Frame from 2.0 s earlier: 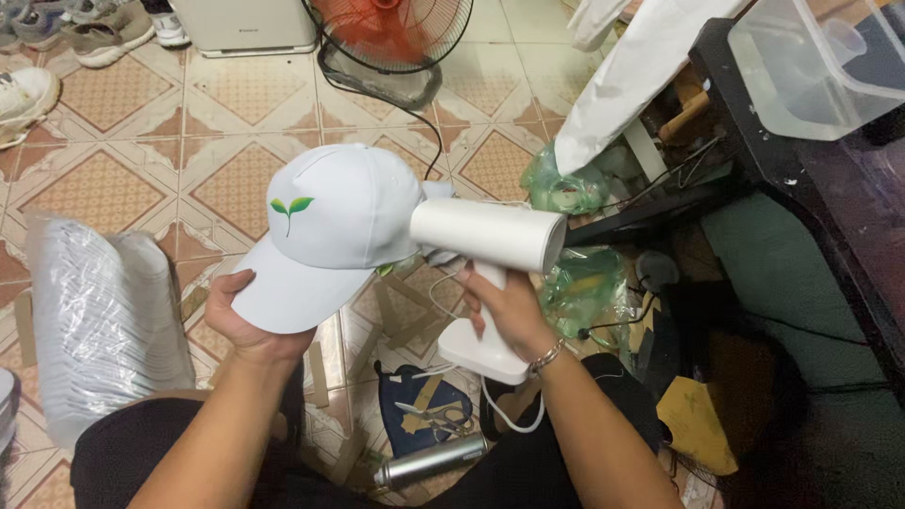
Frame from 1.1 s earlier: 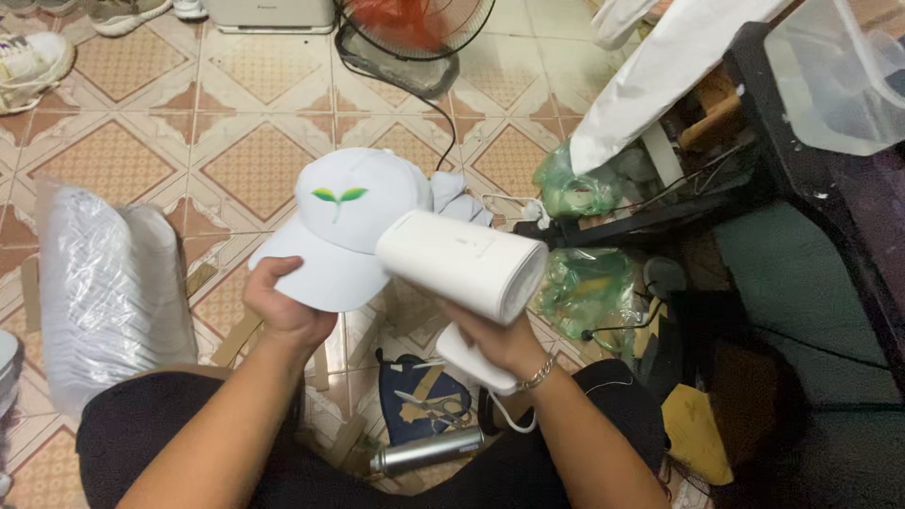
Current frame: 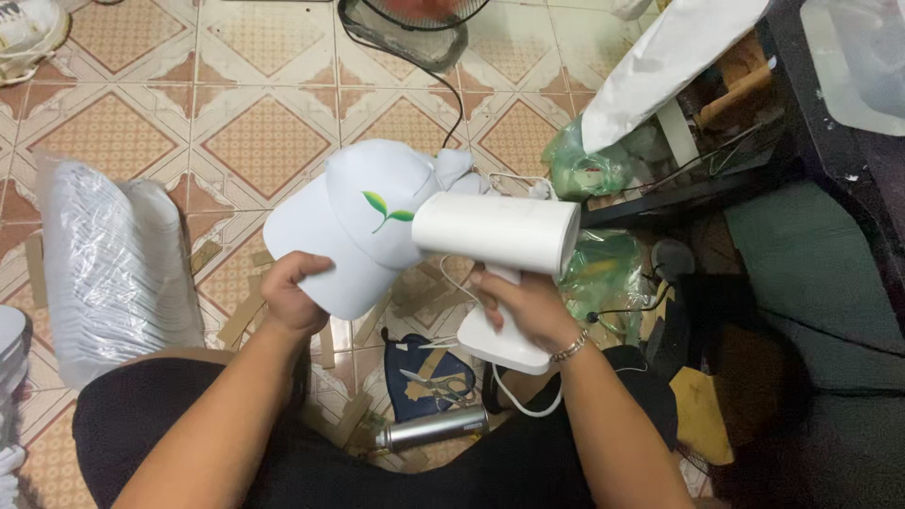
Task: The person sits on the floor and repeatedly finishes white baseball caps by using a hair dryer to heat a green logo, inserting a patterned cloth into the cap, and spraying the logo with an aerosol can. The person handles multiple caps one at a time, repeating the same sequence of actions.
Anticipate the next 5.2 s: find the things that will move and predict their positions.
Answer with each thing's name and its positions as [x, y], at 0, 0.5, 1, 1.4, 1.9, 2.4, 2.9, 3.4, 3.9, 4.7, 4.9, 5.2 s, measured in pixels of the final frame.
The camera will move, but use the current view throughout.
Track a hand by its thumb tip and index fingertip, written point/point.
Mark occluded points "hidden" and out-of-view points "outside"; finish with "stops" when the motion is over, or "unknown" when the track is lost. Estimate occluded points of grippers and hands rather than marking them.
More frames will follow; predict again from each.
white baseball cap with green sprout logo: [359, 222] [358, 215] [395, 221] [394, 223] [379, 220] [387, 210] [380, 212] [369, 211] [371, 205] [358, 222] [344, 221] [337, 222]
white handheld dryer / steamer: [498, 254] [510, 250] [513, 236] [506, 233] [472, 257] [508, 234] [503, 230] [487, 255] [507, 224] [506, 226] [473, 262] [446, 277]
green patterned plush toy: hidden hidden [354, 194] [353, 198] [345, 201] [347, 178] [340, 176] [335, 172] [339, 161] hidden hidden hidden
left hand: [317, 255]/[340, 237] [321, 265]/[339, 257] [364, 291]/[384, 242] [372, 287]/[379, 250] [379, 289]/[383, 249] [348, 286]/[361, 247] [339, 285]/[353, 252] [330, 285]/[350, 244] [328, 278]/[351, 232] [300, 266]/[334, 216] stops
right hand: [476, 271]/[482, 276] [486, 275]/[490, 274] [483, 264]/[490, 266] [474, 263]/[485, 269] [459, 271]/[465, 265] [484, 263]/[489, 262] [481, 261]/[487, 263] [477, 277]/[479, 274] [482, 264]/[488, 262] [478, 256]/[482, 261] [463, 283]/[467, 275] [443, 297]/[445, 259]

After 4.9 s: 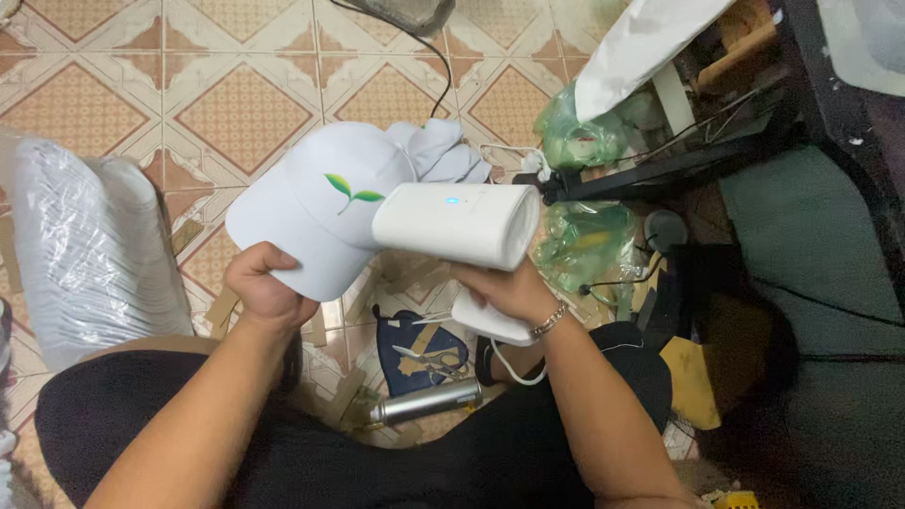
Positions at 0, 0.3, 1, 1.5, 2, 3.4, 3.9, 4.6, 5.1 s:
white baseball cap with green sprout logo: [325, 205] [317, 206] [334, 193] [391, 163] [362, 154] [336, 157] [337, 151] [343, 140] [349, 151]
white handheld dryer / steamer: [461, 243] [434, 260] [529, 197] [564, 187] [547, 200] [467, 233] [496, 207] [489, 220] [513, 199]
left hand: [284, 256]/[311, 202] [284, 253]/[308, 200] [255, 239]/[293, 178] [250, 218]/[339, 156] [261, 183]/[299, 158] [270, 192]/[302, 166] [264, 193]/[295, 166] [259, 192]/[288, 166] [269, 193]/[296, 167]
right hand: [451, 265]/[455, 257] [432, 280]/[433, 241] [478, 218]/[488, 204] [498, 210]/[515, 199] [501, 209]/[501, 218] [457, 244]/[473, 216] [463, 244]/[466, 252] [467, 249]/[473, 256] [479, 239]/[477, 243]

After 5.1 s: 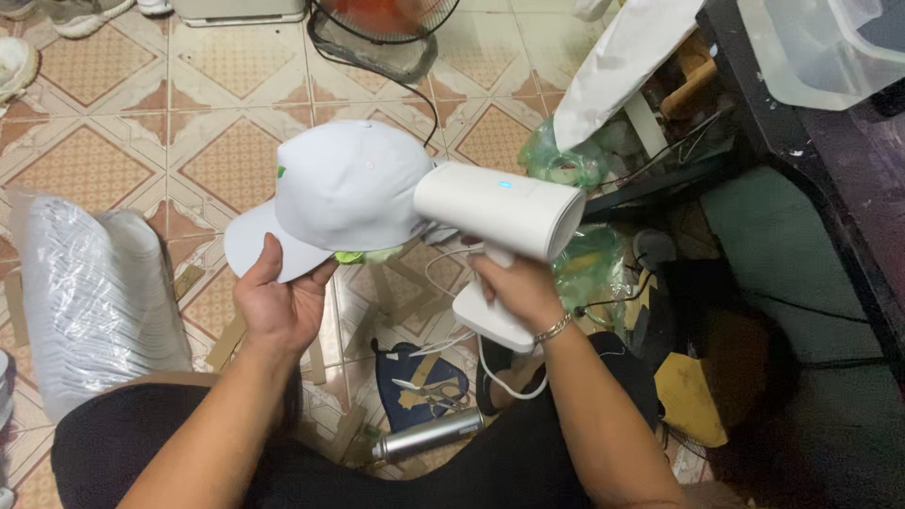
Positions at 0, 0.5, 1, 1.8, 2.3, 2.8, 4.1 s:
white baseball cap with green sprout logo: [339, 192] [333, 197] [382, 247] [372, 219] [364, 209] [387, 232] [378, 274]
white handheld dryer / steamer: [498, 229] [471, 261] [555, 211] [480, 259] [454, 279] [485, 235] [455, 236]
green patterned plush toy: [365, 256] [361, 258] [345, 247] [319, 227] [318, 226] [332, 228] [333, 239]
left hand: [265, 236]/[291, 209] [266, 235]/[289, 205] [400, 351]/[397, 319] [375, 297]/[369, 277] [371, 298]/[365, 283] [370, 303]/[366, 286] [351, 314]/[345, 304]
right hand: [467, 269]/[467, 273] [456, 280]/[463, 269] [521, 222]/[500, 206] [456, 287]/[462, 286] [438, 297]/[446, 279] [455, 267]/[466, 268] [460, 273]/[464, 253]

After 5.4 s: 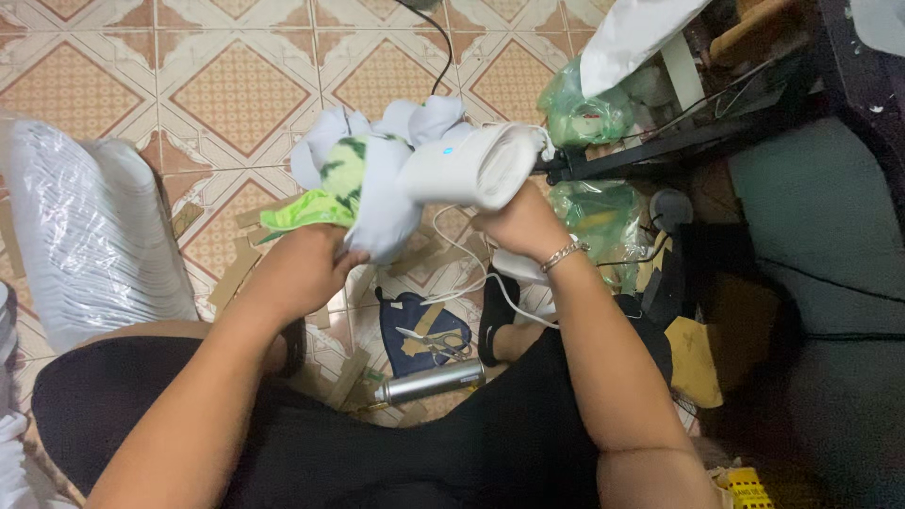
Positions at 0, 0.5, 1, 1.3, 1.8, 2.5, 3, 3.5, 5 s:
white baseball cap with green sprout logo: [382, 202] [359, 178] [358, 184] [353, 181] [379, 194] [357, 179] [343, 174] [319, 165] [362, 183]
white handheld dryer / steamer: [475, 181] [474, 186] [480, 190] [465, 200] [521, 161] [497, 188] [465, 213] [478, 199] [418, 307]
green patterned plush toy: [332, 184] [314, 168] [305, 156] [301, 152] hidden hidden hidden hidden hidden
left hand: [365, 257]/[348, 246] [374, 243]/[367, 224] [350, 216]/[361, 207] [343, 211]/[359, 207] [309, 200]/[353, 186] [288, 194]/[336, 173] [281, 191]/[330, 168] [246, 186]/[299, 159] [292, 191]/[342, 165]
right hand: [473, 225]/[468, 196] [466, 229]/[466, 217] [470, 230]/[473, 211] [468, 234]/[467, 208] [490, 211]/[486, 198] [470, 231]/[469, 225] [445, 239]/[445, 226] [448, 238]/[458, 256] [418, 263]/[429, 222]

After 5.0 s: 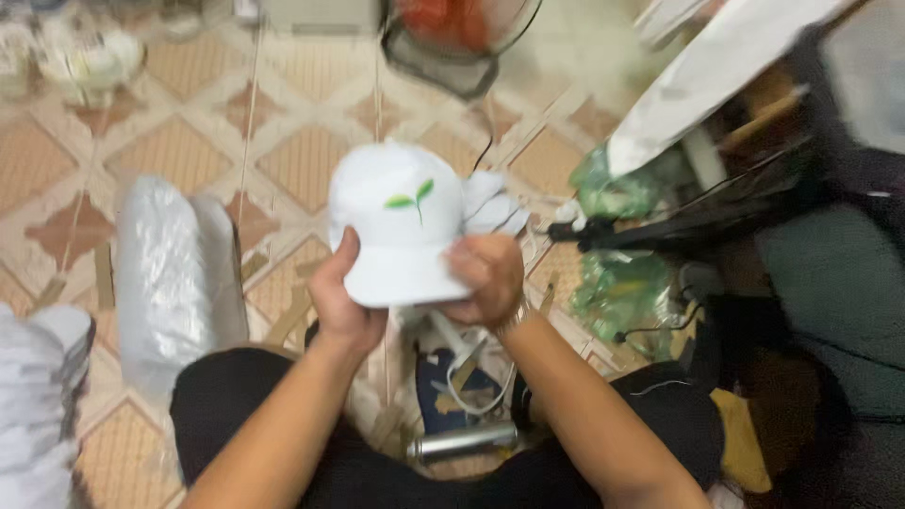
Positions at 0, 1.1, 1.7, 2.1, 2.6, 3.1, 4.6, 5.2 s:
white baseball cap with green sprout logo: [399, 223] outside [517, 429] [593, 281] [376, 202] [326, 198] [454, 400] [439, 467]
green patterned plush toy: hidden outside outside [373, 369] [266, 396] stops
brown cardboard strip: hidden hidden hidden hidden hidden hidden [563, 365] outside
left hand: [342, 227]/[383, 210] outside outside [361, 273]/[320, 266] [374, 250]/[378, 246] [342, 251]/[339, 242] [411, 479]/[418, 447] [396, 474]/[408, 448]
right hand: [440, 291]/[451, 256] [514, 503]/[517, 481] [607, 388]/[605, 384] [648, 366]/[655, 329] [397, 302]/[390, 283] [480, 297]/[481, 296] [535, 328]/[517, 309] [451, 482]/[441, 428]

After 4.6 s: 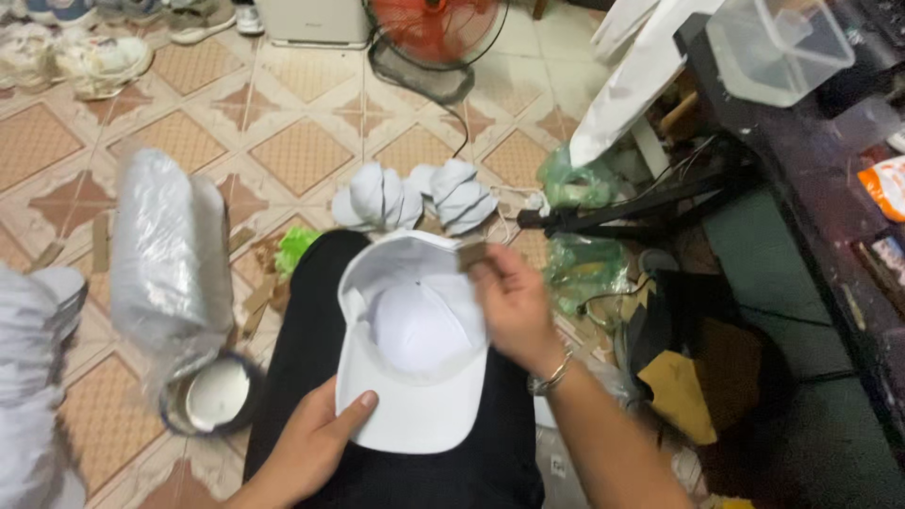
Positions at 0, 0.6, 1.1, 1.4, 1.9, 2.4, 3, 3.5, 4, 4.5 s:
white baseball cap with green sprout logo: [413, 339] [396, 391] [396, 391] [394, 391] [406, 367] [402, 366] [395, 362] [402, 373] [404, 395] [405, 378]
brown cardboard strip: [472, 256] [386, 385] [369, 359] [389, 341] hidden hidden [378, 385] stops
left hand: [372, 397]/[381, 383] [359, 376]/[371, 362] [367, 372]/[370, 338] [360, 409]/[353, 397] [360, 409]/[360, 400] [354, 405]/[365, 383] [343, 365]/[310, 321] [354, 350]/[324, 304] [357, 400]/[379, 376] [395, 391]/[375, 369]
right hand: [472, 268]/[461, 256] [404, 395]/[400, 356] [405, 361]/[405, 351] [421, 358]/[410, 336] [405, 378]/[404, 364] [389, 417]/[390, 393] [454, 366]/[495, 336] [455, 357]/[465, 355] [471, 390]/[437, 382] [410, 427]/[428, 380]

